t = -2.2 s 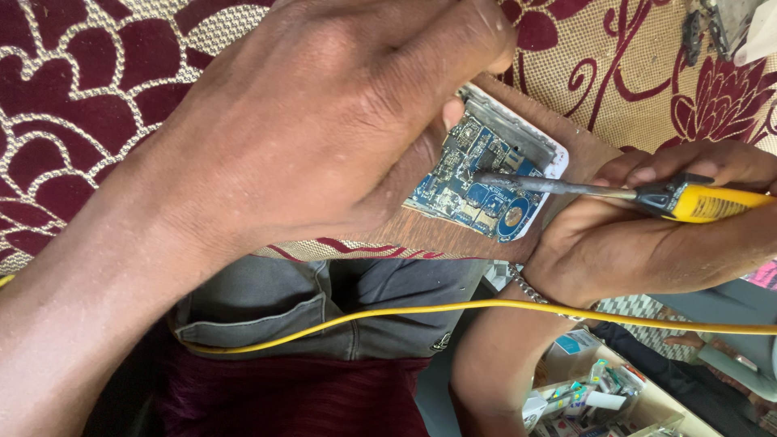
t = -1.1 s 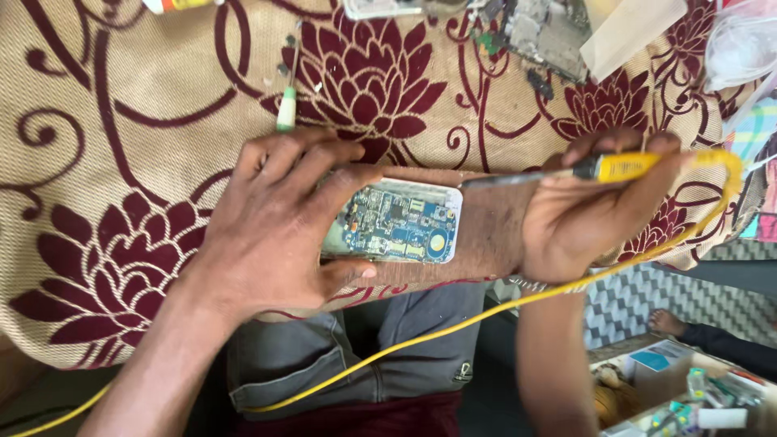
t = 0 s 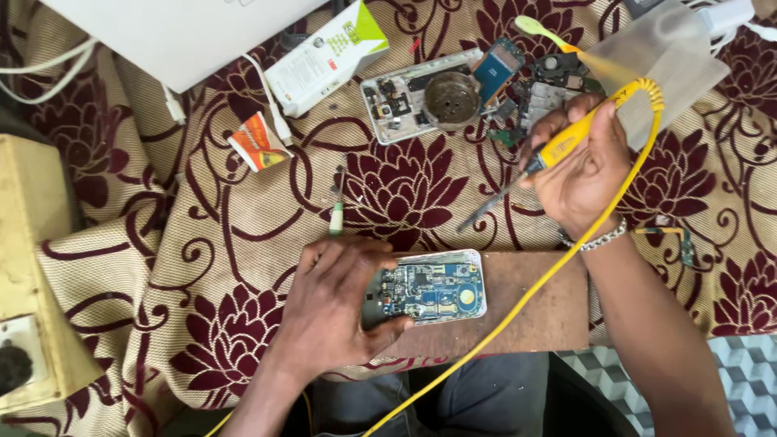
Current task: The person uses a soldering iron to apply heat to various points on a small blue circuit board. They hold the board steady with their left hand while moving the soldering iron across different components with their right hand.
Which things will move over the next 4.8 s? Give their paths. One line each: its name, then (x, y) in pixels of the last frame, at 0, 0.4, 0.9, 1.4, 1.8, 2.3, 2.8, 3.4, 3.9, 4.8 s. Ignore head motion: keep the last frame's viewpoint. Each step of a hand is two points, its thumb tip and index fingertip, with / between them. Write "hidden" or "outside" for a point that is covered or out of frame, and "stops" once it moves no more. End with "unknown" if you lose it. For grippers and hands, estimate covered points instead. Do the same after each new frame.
yellow soldering iron: (552, 153) (563, 181) (563, 187) (582, 210) (547, 216) (569, 200) (554, 210) (541, 219) (546, 218) (590, 259)
blue circuit board in white phone casing: (424, 289) (423, 283) (422, 285) (418, 295) (419, 301) (416, 301) (413, 295) (408, 297) (410, 296) (417, 302)
left hand: (408, 321)/(386, 264) (407, 320)/(388, 253) (412, 325)/(388, 260) (405, 333)/(382, 270) (412, 355)/(379, 260) (405, 350)/(383, 266) (403, 348)/(385, 264) (399, 348)/(388, 268) (401, 351)/(390, 258) (404, 359)/(390, 257)
right hand: (612, 106)/(569, 125) (623, 126)/(583, 159) (638, 143)/(585, 166) (689, 183)/(628, 171) (627, 186)/(581, 186) (668, 167)/(613, 170) (634, 168)/(584, 175) (619, 177)/(570, 189) (630, 182)/(578, 189) (682, 265)/(644, 236)

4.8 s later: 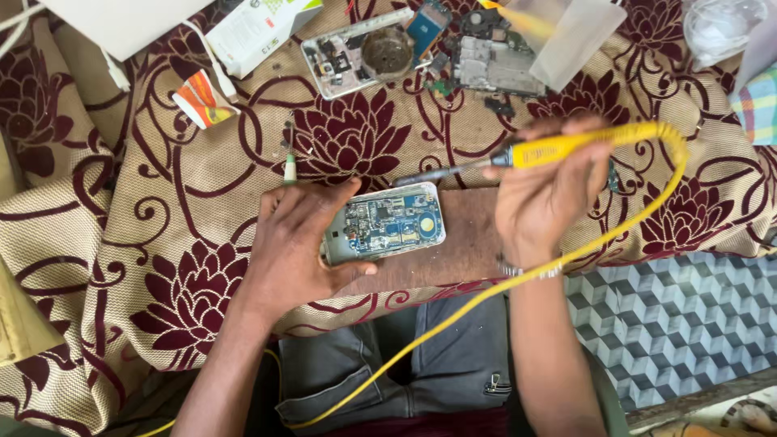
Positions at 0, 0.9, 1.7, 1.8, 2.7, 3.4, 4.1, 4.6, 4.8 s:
yellow soldering iron: (531, 154) (553, 260) (534, 248) (535, 246) (530, 246) (529, 247) (537, 251) stops
left hand: (376, 281)/(355, 182) (375, 274)/(354, 194) (376, 268)/(359, 188) stops
right hand: (602, 142)/(571, 124) (551, 263)/(653, 292) (534, 259)/(558, 238) (533, 257)/(559, 235) (531, 256)/(563, 226) (529, 256)/(561, 227) (534, 263)/(573, 232) (533, 264)/(570, 237) (529, 263)/(564, 237)

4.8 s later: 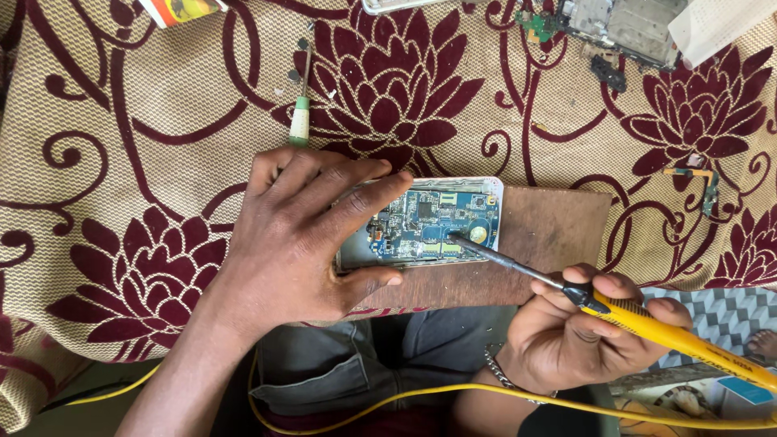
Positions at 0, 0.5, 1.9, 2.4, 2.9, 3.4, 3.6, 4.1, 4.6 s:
yellow soldering iron: (613, 310) (609, 308) (613, 300) (615, 293) (620, 293) (626, 288) (628, 298) (623, 302) (615, 317)
right hand: (604, 325)/(661, 304) (599, 319)/(661, 294) (604, 310)/(655, 285) (607, 302)/(650, 277) (611, 306)/(658, 283) (620, 311)/(671, 281) (624, 311)/(669, 288) (615, 319)/(675, 294) (607, 332)/(662, 305)

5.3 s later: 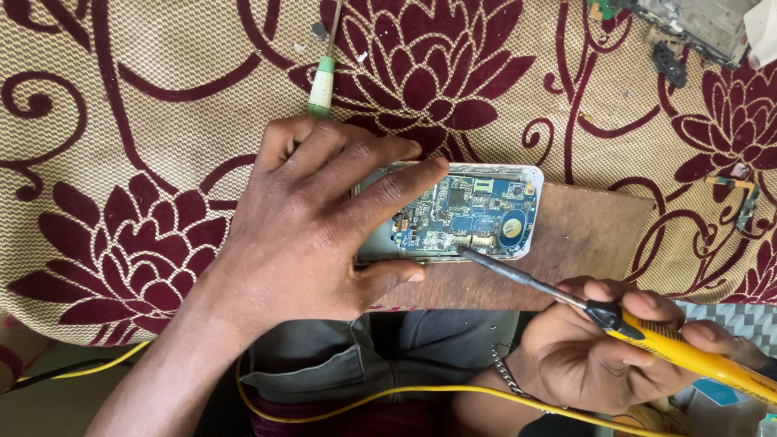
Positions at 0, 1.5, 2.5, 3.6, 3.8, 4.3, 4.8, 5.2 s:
yellow soldering iron: (640, 333) (601, 378) (640, 334) (648, 313) (639, 322) (632, 346) (640, 338) (681, 356)
blue circuit board in white phone casing: (449, 211) (445, 214) (442, 214) (454, 255) (453, 264) (440, 271) (443, 274) (448, 286)
left hand: (425, 287)/(437, 171) (427, 283)/(437, 160) (419, 286)/(431, 162) (420, 300)/(433, 207) (418, 310)/(428, 222) (402, 312)/(409, 234) (409, 313)/(401, 243) (413, 334)/(402, 262)
right hand: (641, 354)/(703, 328) (596, 371)/(626, 348) (630, 351)/(724, 326) (626, 346)/(709, 300) (629, 359)/(714, 303) (601, 375)/(704, 326) (623, 369)/(713, 322) (678, 398)/(759, 331)

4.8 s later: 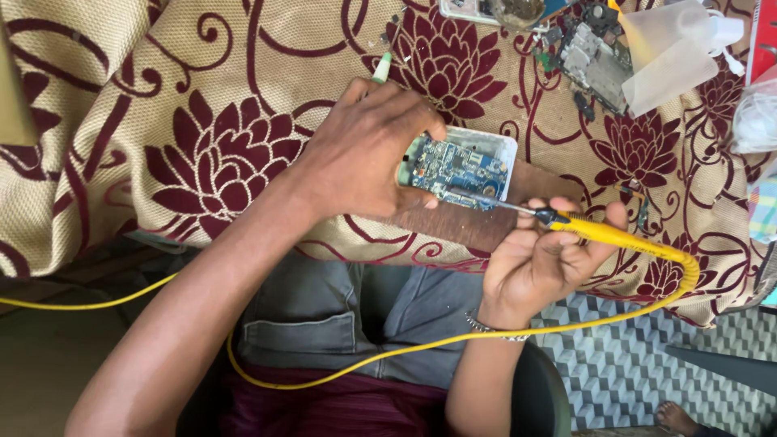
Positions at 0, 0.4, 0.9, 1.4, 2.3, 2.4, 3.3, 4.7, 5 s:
yellow soldering iron: (574, 225) (597, 220) (589, 213) (589, 209) (603, 204) (603, 200) (598, 198) (565, 259) (493, 300)
blue circuit board in white phone casing: (455, 165) (461, 164) (475, 169) (475, 169) (475, 162) (476, 164) (466, 158) (461, 153) (461, 154)
left hand: (426, 207)/(434, 137) (430, 218)/(437, 137) (443, 220)/(448, 142) (442, 221)/(450, 146) (445, 217)/(447, 140) (445, 215)/(450, 140) (438, 211)/(444, 135) (434, 210)/(431, 131) (434, 205)/(435, 132)
right hand: (567, 237)/(613, 213) (598, 235)/(634, 204) (609, 221)/(626, 189) (606, 217)/(619, 190) (607, 225)/(628, 191) (607, 220)/(632, 186) (605, 214)/(639, 179) (567, 258)/(621, 258) (479, 305)/(520, 319)

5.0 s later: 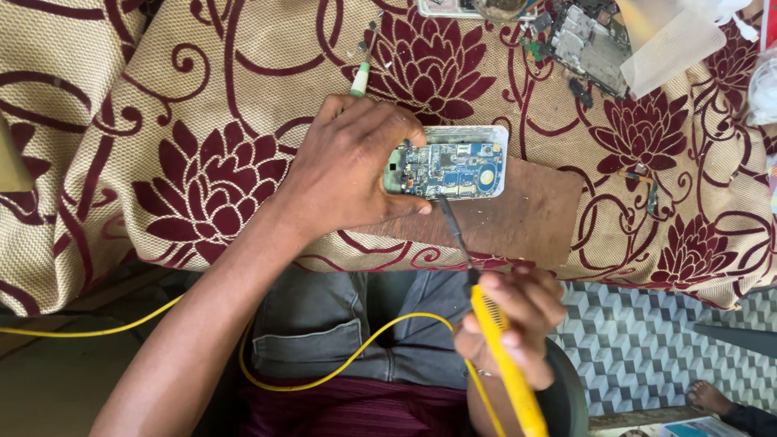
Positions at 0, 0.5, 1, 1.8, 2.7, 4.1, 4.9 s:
yellow soldering iron: (487, 312) (450, 318) (450, 317) (461, 313) (511, 289) (538, 266) (544, 260)
right hand: (474, 318)/(514, 331) (438, 318)/(455, 340) (437, 318)/(453, 338) (445, 319)/(472, 341) (501, 303)/(543, 306) (537, 280)/(575, 270) (548, 273)/(579, 261)

